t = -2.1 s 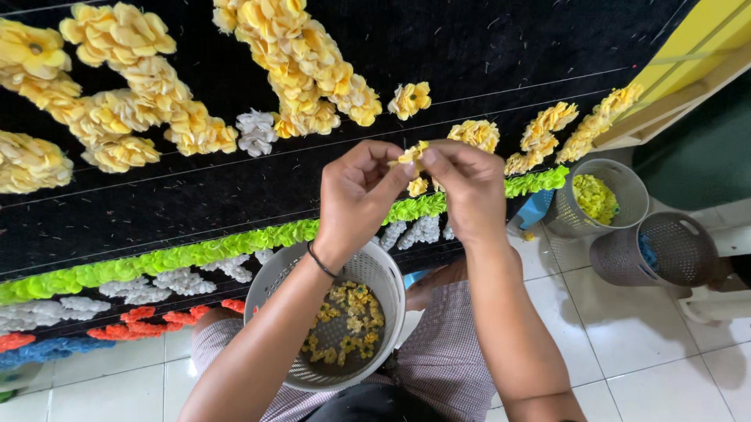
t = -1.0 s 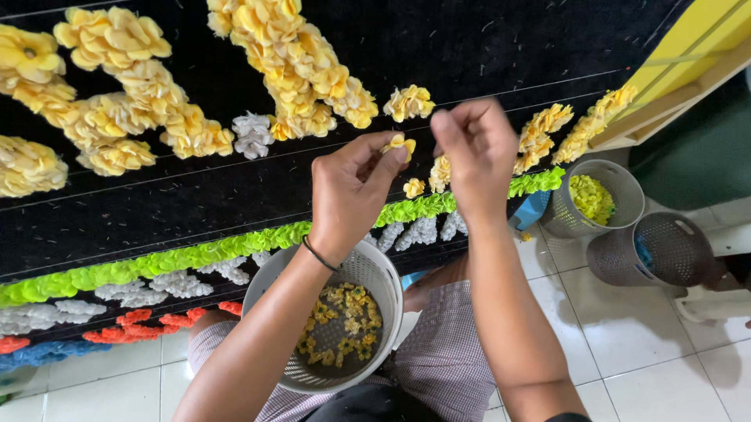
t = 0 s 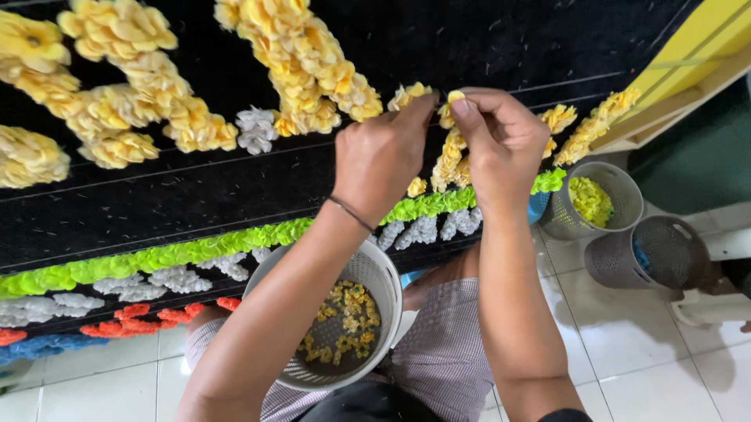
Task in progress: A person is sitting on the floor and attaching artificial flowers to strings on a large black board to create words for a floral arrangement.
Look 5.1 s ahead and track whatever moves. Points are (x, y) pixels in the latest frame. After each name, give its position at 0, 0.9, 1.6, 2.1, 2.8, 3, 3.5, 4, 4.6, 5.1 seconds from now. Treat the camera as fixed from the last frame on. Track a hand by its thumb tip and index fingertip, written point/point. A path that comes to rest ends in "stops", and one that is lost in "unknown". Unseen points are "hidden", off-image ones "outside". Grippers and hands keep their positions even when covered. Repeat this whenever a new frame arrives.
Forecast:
yellow artificial flower: hidden (394, 152) (426, 180) (409, 92) hidden hidden hidden hidden hidden hidden
yellow artificial flower: (451, 107) (429, 94) (429, 94) hidden hidden hidden hidden hidden hidden hidden
yellow artificial flower: (417, 186) (417, 186) (417, 186) (417, 186) (424, 189) (426, 189) (405, 144) (409, 74) (417, 70) (417, 70)
yellow artificial flower: hidden hidden hidden hidden hidden hidden hidden hidden (467, 138) (424, 150)
left hand: (417, 122)/(430, 108) (394, 160)/(403, 146) (414, 178)/(413, 180) (402, 163)/(397, 107) (419, 192)/(413, 202) (426, 201)/(428, 195) (393, 163)/(397, 147) (409, 164)/(413, 112) (461, 144)/(465, 138) (429, 159)/(426, 141)
right hand: (459, 108)/(454, 105) (432, 130)/(439, 133) (431, 180)/(429, 181) (413, 84)/(415, 86) (431, 102)/(437, 127) (432, 99)/(431, 118) (409, 152)/(403, 150) (417, 74)/(417, 76) (487, 119)/(478, 113) (436, 162)/(430, 159)

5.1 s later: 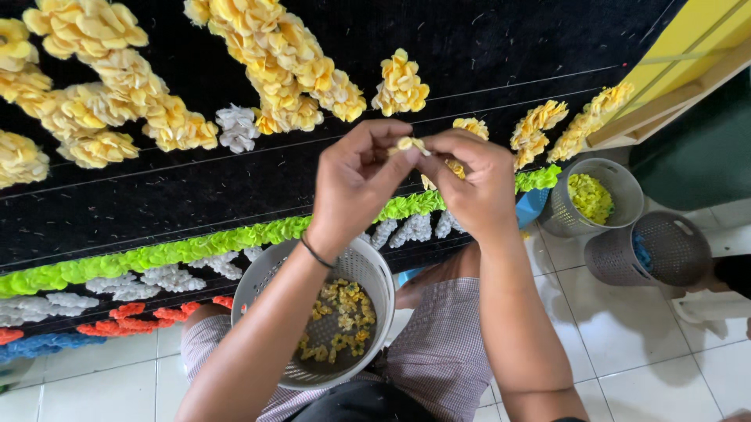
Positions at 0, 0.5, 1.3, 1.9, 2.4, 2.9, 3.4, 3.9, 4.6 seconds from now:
yellow artificial flower: (408, 147) (374, 117) (397, 46) (400, 36) (400, 36) hidden hidden hidden hidden
small bunch of yellow artificial flowers: hidden hidden hidden (452, 145) (395, 110) (357, 97) (362, 68) (354, 78) outside
left hand: (413, 156)/(410, 137) (375, 127)/(381, 118) (404, 144)/(400, 86) (447, 154)/(443, 157) (395, 131)/(384, 110) (374, 108)/(366, 89) (368, 85)/(359, 52) (370, 89)/(372, 67) (387, 142)/(362, 72)
right hand: (422, 159)/(414, 155) (394, 65)/(396, 63) (397, 47)/(403, 50) (434, 53)/(436, 36) (409, 114)/(405, 108) (404, 26)/(407, 37) (386, 8)/(417, 34) outside/(397, 7) outside/(406, 19)

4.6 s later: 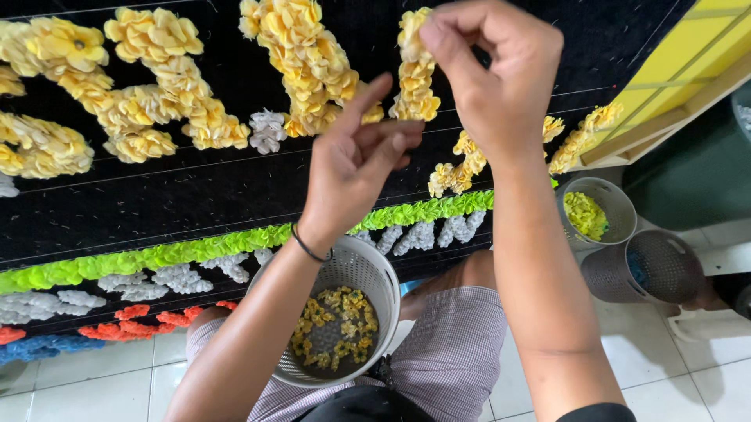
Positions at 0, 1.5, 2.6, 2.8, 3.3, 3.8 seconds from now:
small bunch of yellow artificial flowers: hidden (428, 169) (388, 54) (372, 55) (375, 139) (349, 156)
left hand: (405, 148)/(384, 87) (435, 178)/(435, 164) (389, 71)/(389, 59) (377, 70)/(376, 53) (366, 142)/(379, 125) (353, 166)/(358, 153)
right hand: (428, 26)/(429, 42) (435, 179)/(432, 176) (423, 49)/(421, 41) (441, 3)/(438, 22) (376, 142)/(376, 144) (371, 103)/(373, 113)

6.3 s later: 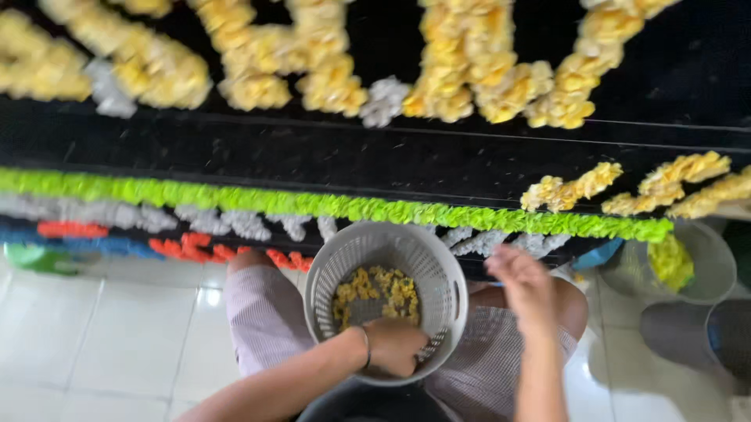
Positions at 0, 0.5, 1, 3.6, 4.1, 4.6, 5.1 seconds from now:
light gray perforated basket of yellow flowers: (385, 302) (412, 306) (438, 310) (443, 290) (443, 291) (446, 298) (441, 301)
right hand: (497, 266)/(487, 266) (457, 290)/(446, 290) (493, 290)/(483, 280) (495, 284)/(486, 264) (496, 288)/(485, 265) (492, 296)/(492, 265) (607, 212)/(605, 206)

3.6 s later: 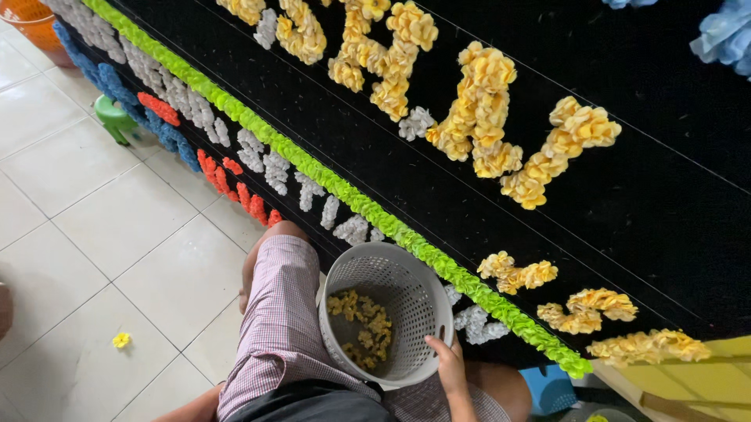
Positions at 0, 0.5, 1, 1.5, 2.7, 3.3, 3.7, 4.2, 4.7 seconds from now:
yellow artificial flower: hidden hidden hidden hidden (461, 179) (483, 193) (474, 169) (525, 145) hidden
yellow artificial flower: hidden hidden hidden hidden (489, 250) (489, 250) (489, 250) (489, 250) (497, 273)
right hand: (431, 341)/(434, 323) (430, 343)/(433, 322) (422, 344)/(438, 323) (536, 305)/(540, 303) (511, 149)/(517, 159) (522, 150)/(530, 147) (508, 148)/(519, 155) (526, 143)/(527, 150) (531, 274)/(534, 292)

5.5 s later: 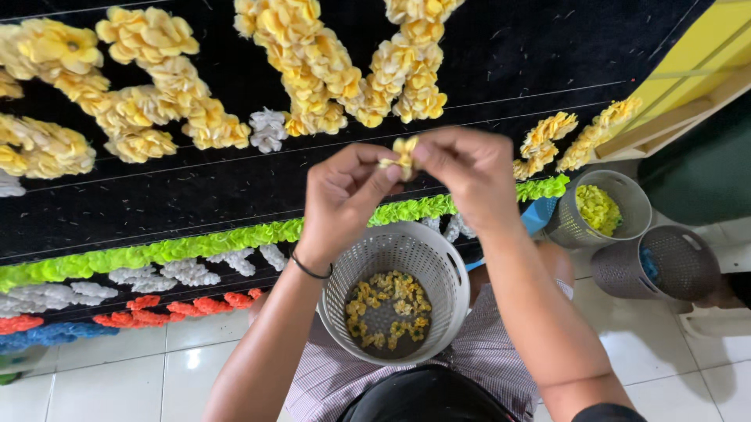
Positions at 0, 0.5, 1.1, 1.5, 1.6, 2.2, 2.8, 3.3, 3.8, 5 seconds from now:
yellow artificial flower: (401, 158) (365, 122) (401, 37) hidden hidden hidden hidden hidden hidden hidden
yellow artificial flower: hidden hidden hidden hidden hidden (481, 180) (451, 161) (446, 146) (485, 119) (480, 98)
yellow artificial flower: hidden hidden hidden hidden hidden (481, 167) (491, 115) (469, 98) stops
left hand: (399, 174)/(402, 162) (373, 136)/(372, 115) (394, 140)/(388, 81) (434, 188)/(440, 173) (449, 183)/(452, 165) (484, 180)/(482, 174) (462, 170)/(461, 162) (458, 158)/(456, 142) (474, 161)/(468, 116) (467, 186)/(466, 181)
right hand: (413, 151)/(409, 151) (403, 46)/(410, 57) (400, 34)/(413, 45) (453, 184)/(470, 199) (450, 226)/(462, 237) (490, 199)/(488, 189) (504, 115)/(499, 117) (476, 95)/(478, 99) (498, 117)/(496, 126) (522, 142)/(522, 142)

